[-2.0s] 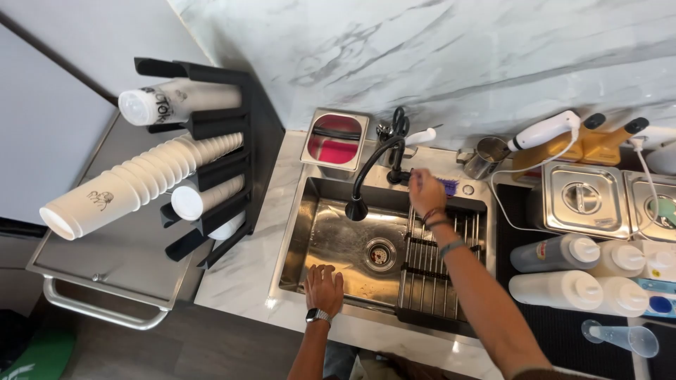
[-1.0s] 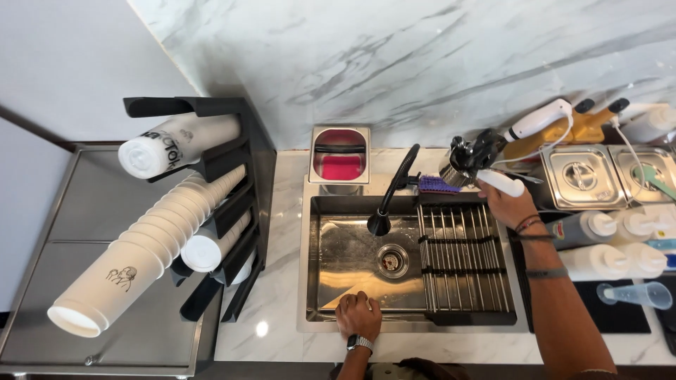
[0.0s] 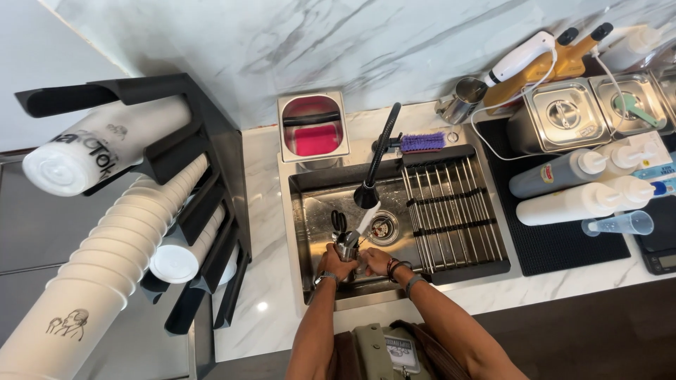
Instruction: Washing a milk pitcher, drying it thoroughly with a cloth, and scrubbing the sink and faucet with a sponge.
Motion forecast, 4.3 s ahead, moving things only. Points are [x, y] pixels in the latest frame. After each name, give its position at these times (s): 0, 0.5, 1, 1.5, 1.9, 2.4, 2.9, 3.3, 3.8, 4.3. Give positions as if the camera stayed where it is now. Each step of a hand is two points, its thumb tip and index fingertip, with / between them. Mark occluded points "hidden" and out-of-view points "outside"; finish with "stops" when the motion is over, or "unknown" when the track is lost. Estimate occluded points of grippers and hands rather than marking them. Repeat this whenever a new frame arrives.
stainless steel milk pitcher: [346, 249] [339, 254] [337, 277] [332, 280] [364, 235] [364, 220] [362, 210] [376, 214] stops
black-handled scissors: [338, 223] [324, 214] [324, 205] stops
white-handled utensil: [367, 220] [345, 208] [350, 220] [374, 229] [378, 224] [388, 238] stops
left hand: [359, 262]/[338, 251] [355, 255]/[323, 253] [357, 266]/[334, 266] [356, 263]/[324, 264] [374, 255]/[353, 220] [367, 234]/[352, 203] [375, 223]/[351, 197] [394, 229]/[364, 201] [382, 231]/[361, 201] [391, 233]/[366, 208]
right hand: [360, 252]/[363, 262] [372, 251]/[371, 253] [378, 250]/[375, 252] [379, 251]/[377, 253] [389, 236]/[384, 237] [402, 145]/[405, 131] [413, 166]/[407, 160] [422, 208]/[415, 204] [395, 216]/[388, 213] [395, 221]/[391, 218]

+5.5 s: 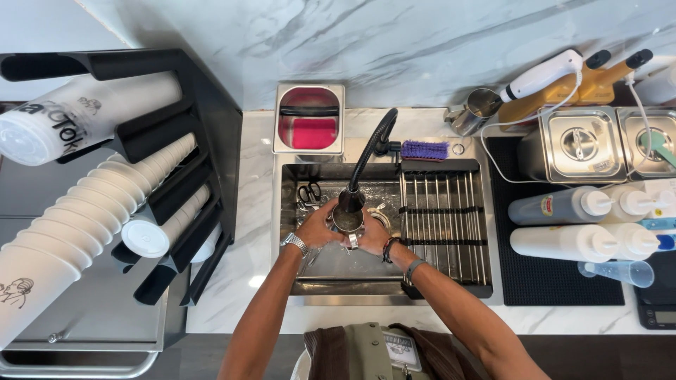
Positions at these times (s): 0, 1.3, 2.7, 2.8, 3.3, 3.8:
stainless steel milk pitcher: [348, 220] [341, 212] [355, 234] [358, 236] [359, 236] [340, 243]
left hand: [346, 242]/[344, 198] [330, 222]/[333, 230] [337, 232]/[340, 243] [336, 235]/[339, 246] [336, 237]/[341, 248] [316, 249]/[318, 253]
right hand: [342, 242]/[351, 200] [359, 241]/[359, 230] [363, 219]/[364, 217] [381, 195]/[380, 194] [391, 146]/[392, 153] [367, 247]/[371, 228]

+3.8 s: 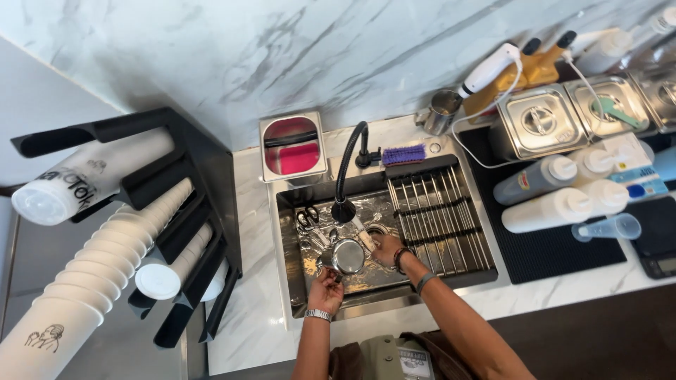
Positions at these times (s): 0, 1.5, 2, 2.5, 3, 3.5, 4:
stainless steel milk pitcher: [345, 256] outside outside outside outside outside outside
left hand: [323, 266]/[326, 270] outside outside outside outside outside outside

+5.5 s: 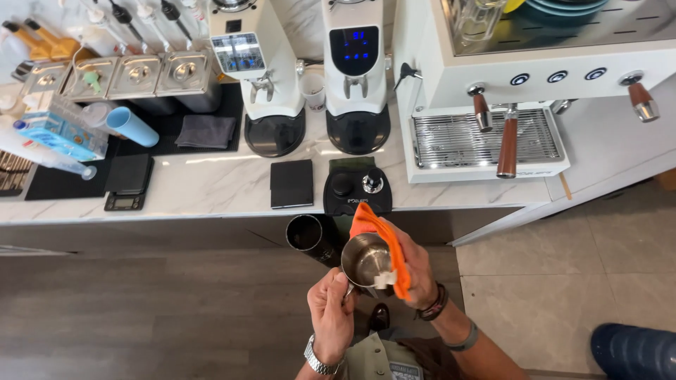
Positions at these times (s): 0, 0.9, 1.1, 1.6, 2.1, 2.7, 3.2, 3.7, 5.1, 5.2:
stainless steel milk pitcher: [369, 264] [370, 313] [381, 302] [425, 339] [408, 269] [386, 251] [363, 245] [373, 262] [370, 294] [373, 296]
orange cloth: [387, 243] [397, 282] [402, 292] [379, 336] [450, 231] [435, 231] [406, 246] [473, 248] [409, 285] [403, 290]
left hand: [342, 274]/[336, 306] [334, 257]/[344, 286] [352, 253]/[353, 279] [425, 295]/[398, 310] [393, 233]/[413, 220] [398, 273]/[358, 208] [367, 269]/[348, 209] [333, 275]/[346, 208] [322, 259]/[396, 249] [332, 261]/[397, 259]
right hand: [409, 296]/[389, 221] [425, 288]/[395, 301] [421, 285]/[382, 280] [429, 290]/[408, 302] [436, 223]/[424, 243] [444, 221]/[420, 214] [383, 275]/[384, 242] [489, 260]/[474, 235] [434, 275]/[383, 224] [406, 276]/[384, 227]

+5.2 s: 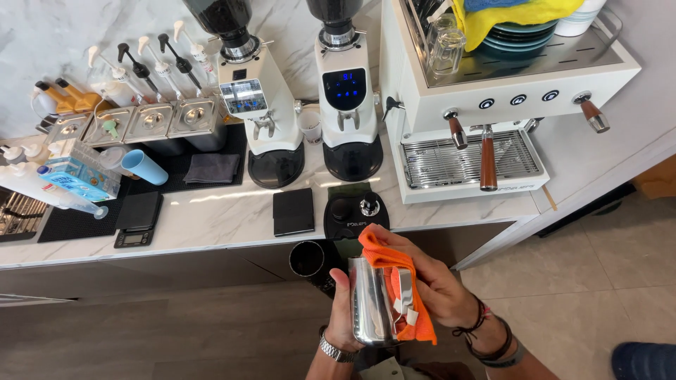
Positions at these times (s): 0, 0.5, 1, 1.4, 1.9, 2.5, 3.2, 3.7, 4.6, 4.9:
stainless steel milk pitcher: [375, 301] [369, 324] [352, 286] [355, 259] [360, 275] [372, 279] [392, 267] [371, 311] [387, 275] [373, 268]
orange cloth: [399, 285] [386, 307] [386, 275] [388, 281] [405, 257] [400, 275] [419, 281] [384, 288] [459, 257] [391, 284]
left hand: [335, 273]/[396, 269] [340, 275]/[393, 271] [313, 280]/[335, 231] [325, 257]/[369, 237] [346, 283]/[322, 235] [347, 283]/[336, 220] [345, 282]/[356, 281] [331, 242]/[325, 248] [356, 248]/[348, 242] [354, 245]/[347, 247]
right hand: [402, 275]/[379, 233] [380, 297]/[362, 288] [388, 279]/[371, 250] [354, 324]/[404, 267] [388, 257]/[384, 259] [416, 274]/[377, 261] [373, 300]/[431, 263] [388, 357]/[366, 269] [446, 286]/[466, 256] [399, 319]/[388, 284]

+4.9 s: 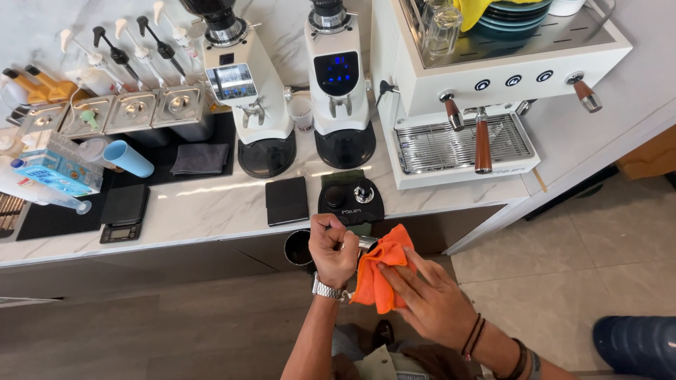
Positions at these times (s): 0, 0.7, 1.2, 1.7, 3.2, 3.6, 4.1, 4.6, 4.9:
stainless steel milk pitcher: [367, 253] [384, 264] [377, 286] [391, 266] [382, 240] [419, 262] [515, 334] outside outside
orange cloth: [384, 269] [386, 275] [395, 281] [403, 256] hidden hidden hidden outside outside
left hand: [347, 231]/[340, 233] [365, 239]/[361, 235] [370, 250]/[364, 238] [382, 243]/[377, 247] [383, 235]/[372, 259] [430, 307]/[431, 300] [548, 310]/[566, 277] outside outside
right hand: [393, 303]/[382, 269] [405, 275]/[394, 277] [390, 309]/[384, 304] [407, 286]/[413, 284] [382, 294]/[385, 308] [430, 284]/[445, 296] [472, 343]/[482, 334] outside outside

